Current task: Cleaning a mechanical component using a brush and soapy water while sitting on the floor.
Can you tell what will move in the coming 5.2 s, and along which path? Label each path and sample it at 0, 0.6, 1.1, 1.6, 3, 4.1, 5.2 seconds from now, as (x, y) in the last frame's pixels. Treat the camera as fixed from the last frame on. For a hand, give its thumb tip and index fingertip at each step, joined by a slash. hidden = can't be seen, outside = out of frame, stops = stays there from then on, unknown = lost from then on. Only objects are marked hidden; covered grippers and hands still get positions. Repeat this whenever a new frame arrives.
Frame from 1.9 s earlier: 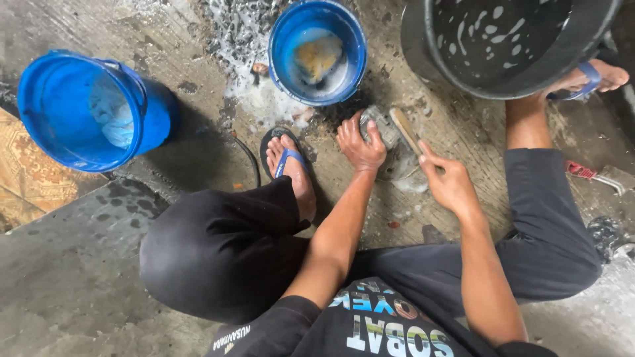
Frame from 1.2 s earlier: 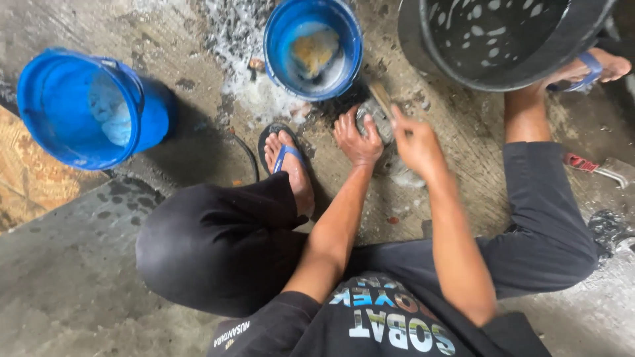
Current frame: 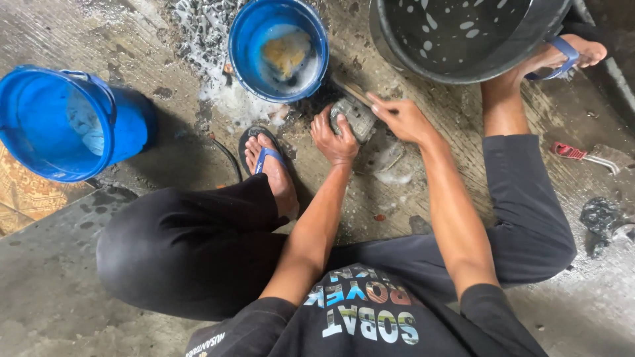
wooden-handled scrub brush: (355, 92) (368, 103) (372, 116) (417, 137) (362, 122) hidden (391, 110)
metal engine component with wire: (351, 119) (354, 119) (350, 119) (347, 118) (332, 125) (335, 133) (342, 109)
left hand: (341, 115)/(332, 106) (340, 116)/(332, 106) (338, 115)/(330, 105) (356, 108)/(333, 108) (318, 119)/(320, 136) (322, 105)/(320, 102) (330, 114)/(335, 121)
right hand: (373, 109)/(368, 103) (386, 121)/(380, 113) (384, 145)/(378, 130) (426, 166)/(428, 147) (370, 155)/(376, 133) (277, 91)/(293, 103) (364, 130)/(376, 131)

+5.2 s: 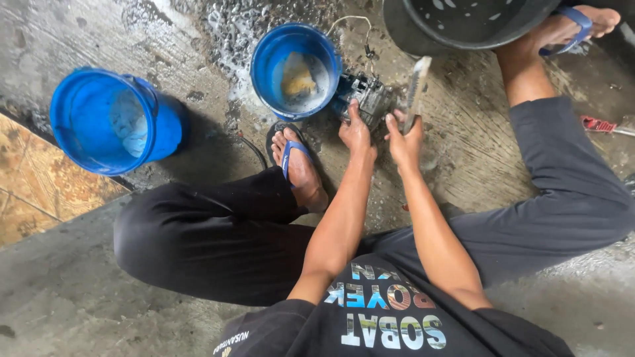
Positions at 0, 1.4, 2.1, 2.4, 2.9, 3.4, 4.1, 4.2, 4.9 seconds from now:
wooden-handled scrub brush: (414, 93) (410, 115) (408, 90) (408, 105) (407, 73) (410, 102) (410, 71) (413, 86) (414, 73)
metal engine component with wire: (365, 100) (431, 70) (414, 43) (408, 39) (395, 49) (398, 52) (392, 51) (391, 50) (401, 52)
left hand: (354, 104)/(359, 114) (389, 98)/(385, 86) (388, 91)/(392, 84) stops
right hand: (389, 115)/(400, 116) (415, 140)/(415, 126) (412, 113)/(417, 98) (413, 130)/(415, 116) (412, 100)/(416, 84) (411, 129)/(418, 113) (414, 95)/(419, 81) (414, 117)/(417, 103) (415, 97)/(420, 86)

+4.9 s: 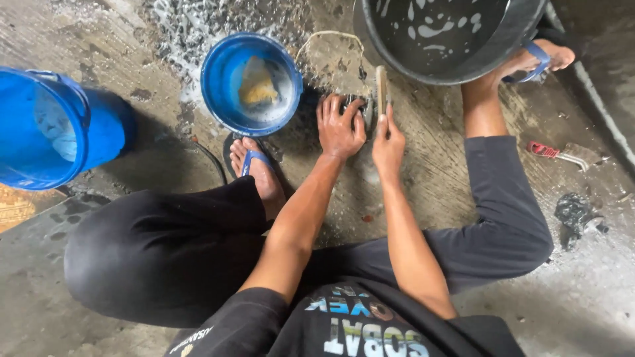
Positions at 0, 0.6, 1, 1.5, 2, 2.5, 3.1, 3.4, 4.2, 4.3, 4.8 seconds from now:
wooden-handled scrub brush: (382, 94) (377, 136) (371, 130) (379, 107) (380, 100) (364, 79) (284, 80) (289, 80) (295, 71) (294, 80) (290, 88)
metal engine component with wire: (357, 112) (356, 112) (354, 113) (353, 113) (354, 112) (330, 124) (339, 133) stops
small blue bucket with soapy sponge: (251, 84) (251, 84) (251, 84) (251, 84) (251, 84) (251, 84) (265, 75) (278, 69) stops
left hand: (357, 113)/(362, 105) (358, 114)/(362, 106) (358, 113)/(360, 104) (356, 112)/(359, 104) (357, 111)/(360, 103) (336, 121)/(332, 121) (290, 111)/(278, 109) (292, 109)/(290, 108) (298, 110)/(288, 103) stops
right hand: (381, 120)/(387, 107) (375, 164)/(382, 149) (370, 159)/(377, 145) (378, 134)/(386, 119) (378, 130)/(385, 113) (373, 120)/(376, 94) (306, 97)/(312, 78) (301, 101)/(309, 93) (299, 104)/(309, 93) (303, 100)/(312, 90) (306, 107)/(311, 94)

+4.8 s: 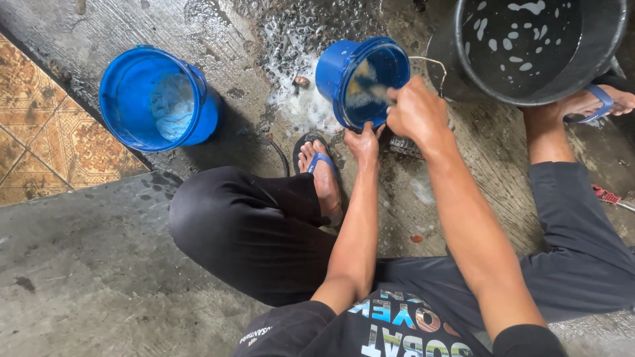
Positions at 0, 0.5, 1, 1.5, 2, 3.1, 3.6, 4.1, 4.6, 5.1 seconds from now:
wooden-handled scrub brush: (377, 93) (416, 112) (458, 133) (437, 131) (438, 152) (440, 159) (432, 138) (434, 113) (433, 128) (435, 159)
metal engine component with wire: (407, 140) (407, 140) (407, 140) (428, 122) (435, 123) (437, 123) (424, 130) (425, 129) (425, 125) (432, 123)
small blue bucket with soapy sponge: (365, 83) (362, 79) (332, 63) stops
left hand: (372, 121)/(358, 114) (359, 122)/(356, 124) (362, 105)/(347, 114) (416, 110)/(414, 112) (425, 117)/(421, 115) (423, 115)/(419, 115) (415, 121)/(417, 117) (418, 119)/(421, 120) (417, 113)/(421, 118) (423, 112)/(427, 117)
right hand: (390, 110)/(394, 102) (370, 111)/(373, 109) (463, 167)/(464, 147) (426, 162)/(429, 153) (426, 176)/(436, 163) (433, 183)/(440, 170) (426, 165)/(434, 150) (434, 141)/(440, 124) (434, 159)/(439, 142) (431, 187)/(437, 170)

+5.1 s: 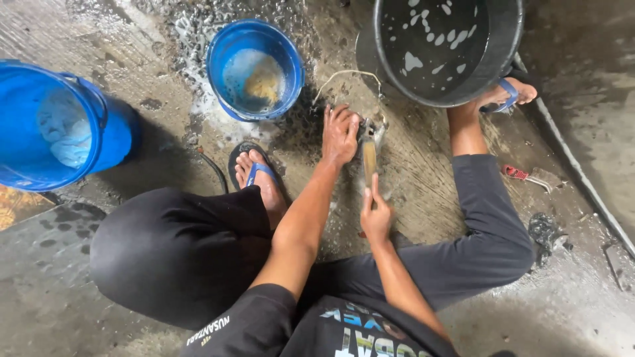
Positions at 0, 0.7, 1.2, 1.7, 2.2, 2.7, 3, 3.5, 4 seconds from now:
wooden-handled scrub brush: (370, 165) (375, 127) (373, 153) (362, 157) (369, 132) (371, 121) (374, 143) (385, 130) (362, 120)
metal engine component with wire: (363, 133) (361, 133) (361, 134) (360, 137) (363, 132) (363, 135) (366, 138) (367, 140) (347, 123)
left hand: (356, 118)/(361, 122) (357, 119)/(361, 125) (356, 117)/(363, 125) (348, 120)/(356, 125) (354, 119)/(361, 123) (359, 119)/(361, 123) (362, 120)/(364, 126) (361, 118)/(363, 125) (357, 127)/(324, 122)
right hand: (369, 192)/(374, 176) (373, 155)/(378, 139) (367, 179)/(374, 162) (356, 185)/(365, 170) (365, 158)/(373, 143) (364, 172)/(371, 158) (369, 167)/(376, 153) (382, 155)/(390, 138) (358, 152)/(372, 129)

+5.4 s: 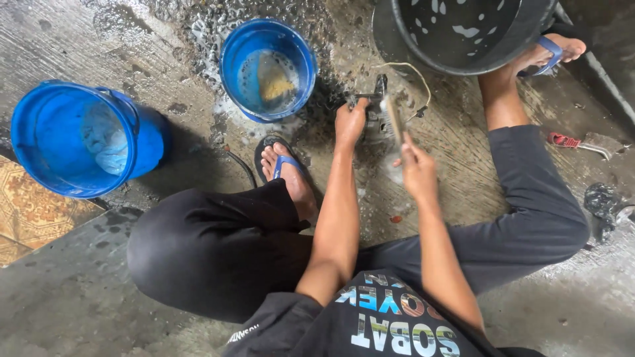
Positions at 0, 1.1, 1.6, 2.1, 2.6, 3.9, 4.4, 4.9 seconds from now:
wooden-handled scrub brush: (394, 122) (411, 106) (387, 128) (383, 137) (387, 132) (382, 108) (383, 135) (384, 124)
left hand: (365, 101)/(359, 107) (385, 139)/(345, 96) (350, 150)/(351, 89) (356, 103)/(354, 103) stops
right hand: (405, 148)/(405, 135) (427, 130)/(423, 117) (395, 156)/(395, 138) (385, 166)/(388, 146) (390, 160)/(392, 141) (392, 132)/(389, 115) (389, 159)/(390, 142) (385, 151)/(391, 137)

